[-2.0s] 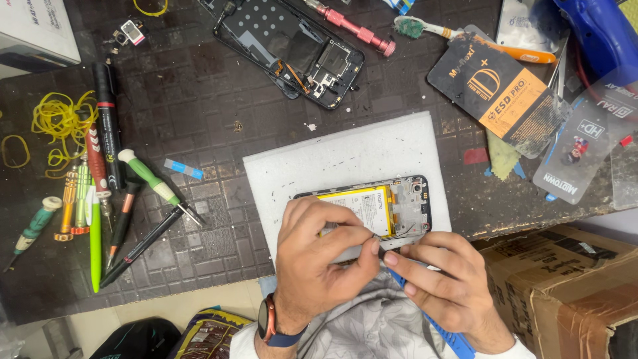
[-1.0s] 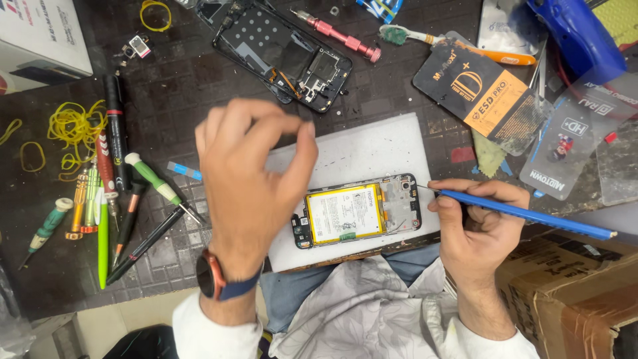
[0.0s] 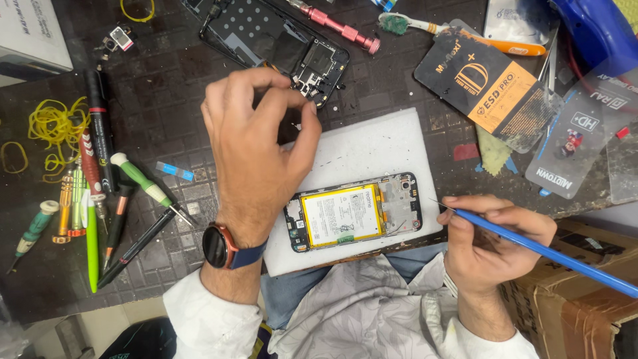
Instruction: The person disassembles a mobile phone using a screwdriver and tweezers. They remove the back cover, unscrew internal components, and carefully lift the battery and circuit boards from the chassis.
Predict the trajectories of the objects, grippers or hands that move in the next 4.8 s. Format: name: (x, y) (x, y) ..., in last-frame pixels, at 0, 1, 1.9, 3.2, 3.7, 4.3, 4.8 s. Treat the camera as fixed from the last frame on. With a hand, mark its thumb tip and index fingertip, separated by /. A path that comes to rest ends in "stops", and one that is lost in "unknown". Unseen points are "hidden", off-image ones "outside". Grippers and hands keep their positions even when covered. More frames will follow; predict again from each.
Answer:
blue utility knife: (543, 250) (521, 212) (502, 237) (402, 256) (478, 249) (543, 218) (531, 248)
left hand: (309, 111)/(300, 105) (321, 124)/(314, 118) (327, 128)/(318, 124) (329, 128)/(322, 122) (332, 132)/(325, 126) (386, 231)/(373, 186) (428, 261)/(421, 249)
right hand: (456, 207)/(500, 208) (440, 202)/(477, 198) (433, 197)/(471, 207) (399, 207)/(414, 219) (447, 205)/(477, 213) (479, 210)/(483, 202) (456, 247)/(461, 238)

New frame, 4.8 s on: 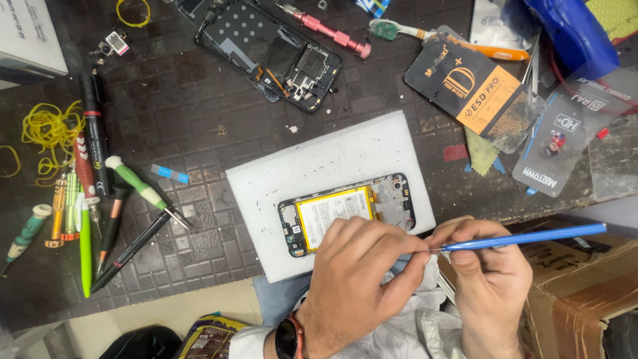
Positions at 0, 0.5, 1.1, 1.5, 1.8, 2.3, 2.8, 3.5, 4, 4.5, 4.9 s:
blue utility knife: (520, 239) (518, 249) (531, 126) (555, 121) (575, 119) stops
metal tweezers: hidden hidden hidden hidden (525, 75) (525, 75) (542, 92) (553, 96) (593, 110) (581, 152) (509, 192)
black and orange ESD Pro card: (472, 91) (472, 91) (472, 91) (472, 91) (472, 91) (472, 91) (461, 98) (454, 98) stops
clear Midtown screen protector film: (564, 131) (564, 131) (564, 131) (564, 131) (564, 131) (564, 131) (564, 131) (573, 107) (578, 94) (560, 125) (560, 125)
left hand: (425, 258)/(418, 247) (421, 271)/(414, 264) (231, 229)/(215, 223) (183, 243)/(167, 245) (179, 243)/(162, 247) (182, 253)/(159, 263) (212, 245)/(195, 249) (214, 240)/(198, 243) (214, 241)/(199, 245) (216, 241)/(197, 245) (320, 241)/(308, 227)
right hand: (452, 246)/(457, 238) (435, 256)/(459, 252) (514, 181)/(494, 171) (517, 164)/(514, 153) (555, 156)/(585, 135) (551, 162)/(565, 149) (553, 140)/(567, 129) (581, 63)/(573, 66) (636, 112)/(613, 123) (557, 160)/(599, 143) (497, 202)/(503, 178)

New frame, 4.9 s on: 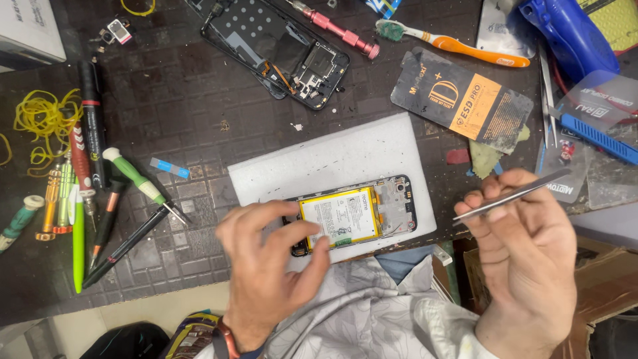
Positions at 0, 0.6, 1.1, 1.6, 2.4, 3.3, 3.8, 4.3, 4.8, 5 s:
metal tweezers: (511, 195) (496, 178) (495, 196) (483, 202) (435, 141) (495, 203) (495, 204) (481, 189) (483, 191) (471, 199)
left hand: (320, 242)/(309, 228) (366, 237)/(353, 191) (367, 237)/(352, 192) (368, 239)/(353, 193) (371, 243)/(354, 194) (373, 246)/(353, 193) stops
right hand: (498, 205)/(503, 181) (471, 198)/(467, 186) (447, 192)/(455, 185) (440, 193)/(448, 191) (422, 169)/(427, 172) (441, 192)/(457, 190) (443, 189)/(459, 187) (436, 188)/(438, 185) (436, 188)/(437, 189) (427, 193)/(431, 189)

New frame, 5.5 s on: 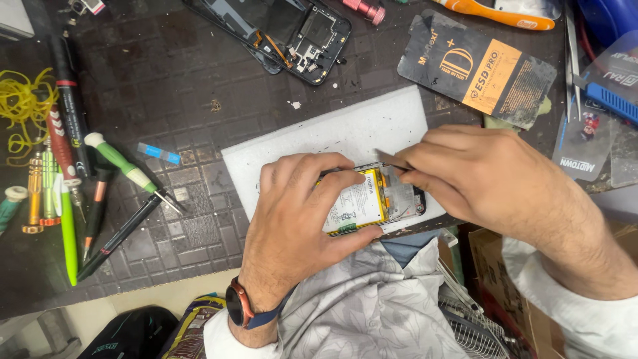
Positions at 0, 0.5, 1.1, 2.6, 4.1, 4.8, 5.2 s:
metal tweezers: (395, 162) (353, 163) (365, 149) (498, 161) (515, 154) (499, 220) (483, 237)
right hand: (410, 184)/(409, 165) (397, 184)/(396, 162) (390, 182)/(391, 157) (436, 169)/(439, 164) (447, 163)/(451, 151) (440, 191)/(465, 187) (428, 192)/(453, 196)

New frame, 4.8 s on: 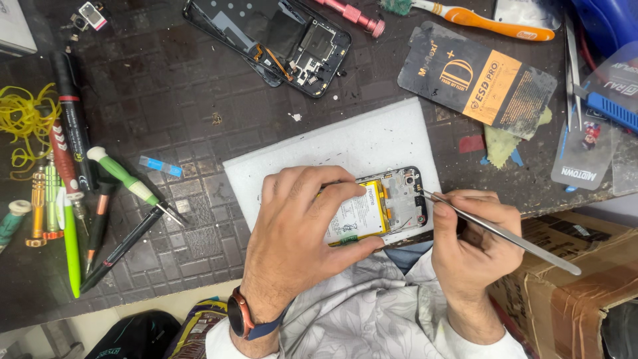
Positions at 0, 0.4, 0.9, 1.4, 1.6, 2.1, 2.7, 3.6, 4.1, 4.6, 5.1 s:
metal tweezers: (500, 231) (484, 249) (465, 252) (456, 256) (457, 255) (454, 254) (539, 194) (546, 195) (544, 200) stops
right hand: (441, 202)/(466, 198) (429, 203)/(454, 207) (419, 207)/(446, 213) (396, 237)/(419, 230) (391, 240)/(415, 230) (386, 246)/(410, 236) (487, 178)/(499, 174) (497, 175)/(506, 174) (492, 174)/(507, 175) (493, 174)/(507, 177) (493, 183)/(518, 176)

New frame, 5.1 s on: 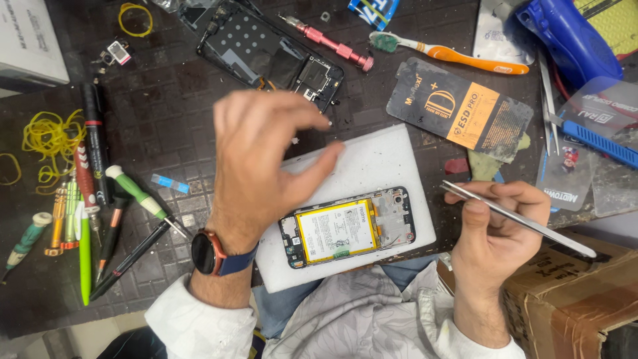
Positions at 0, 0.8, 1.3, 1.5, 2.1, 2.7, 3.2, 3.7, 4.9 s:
metal tweezers: (520, 219) (523, 237) (494, 226) (476, 239) (413, 221) (410, 219) stops
left hand: (334, 144)/(317, 126) (357, 173)/(334, 174) (358, 173)/(335, 176) (358, 174)/(334, 175) (355, 184)/(333, 184) (360, 208)/(347, 191) (359, 214)/(350, 197) stops
right hand: (472, 202)/(497, 196) (496, 221)/(498, 203) (484, 250)/(503, 223) (459, 238)/(482, 229) (403, 222)/(415, 213) (395, 215)/(405, 209) stops

